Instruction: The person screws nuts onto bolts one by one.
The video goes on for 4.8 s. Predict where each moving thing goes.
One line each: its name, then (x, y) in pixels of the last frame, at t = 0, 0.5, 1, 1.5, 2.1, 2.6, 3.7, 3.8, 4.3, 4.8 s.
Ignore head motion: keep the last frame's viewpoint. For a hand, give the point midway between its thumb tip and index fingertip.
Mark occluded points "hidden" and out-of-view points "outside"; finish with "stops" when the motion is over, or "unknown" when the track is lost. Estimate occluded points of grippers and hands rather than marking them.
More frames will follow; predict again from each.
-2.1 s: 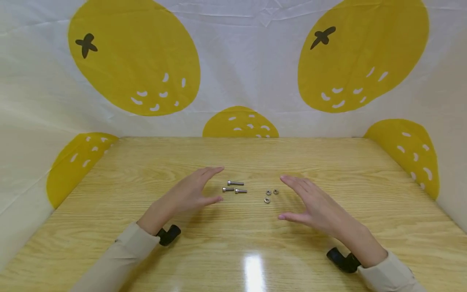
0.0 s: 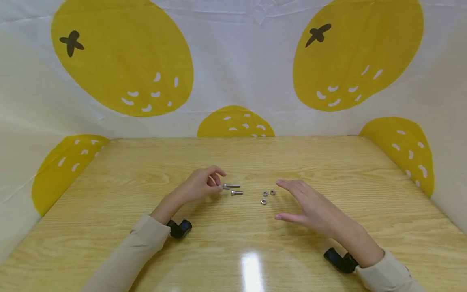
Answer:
silver bolt: (224, 188) (226, 182) (230, 184) (236, 181) (244, 183) stops
silver hex nut: (272, 192) (272, 192) (272, 192) (272, 192) (272, 192) (271, 193) (261, 179) (261, 177) (262, 179) (256, 181)
left hand: (223, 184) (222, 184) (225, 186) (231, 183) (238, 184) stops
right hand: (277, 201) (278, 200) (277, 200) (273, 189) (274, 192) (273, 196) (263, 182) (262, 180) (261, 182) (257, 186)

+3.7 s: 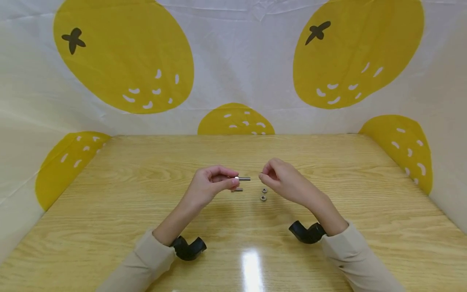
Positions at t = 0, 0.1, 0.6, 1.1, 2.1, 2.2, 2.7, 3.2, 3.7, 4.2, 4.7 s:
right hand: (262, 179) (261, 177) (260, 179) (256, 182) (253, 181) (253, 181) (254, 181) (254, 182) (255, 184) (253, 179) (255, 184)

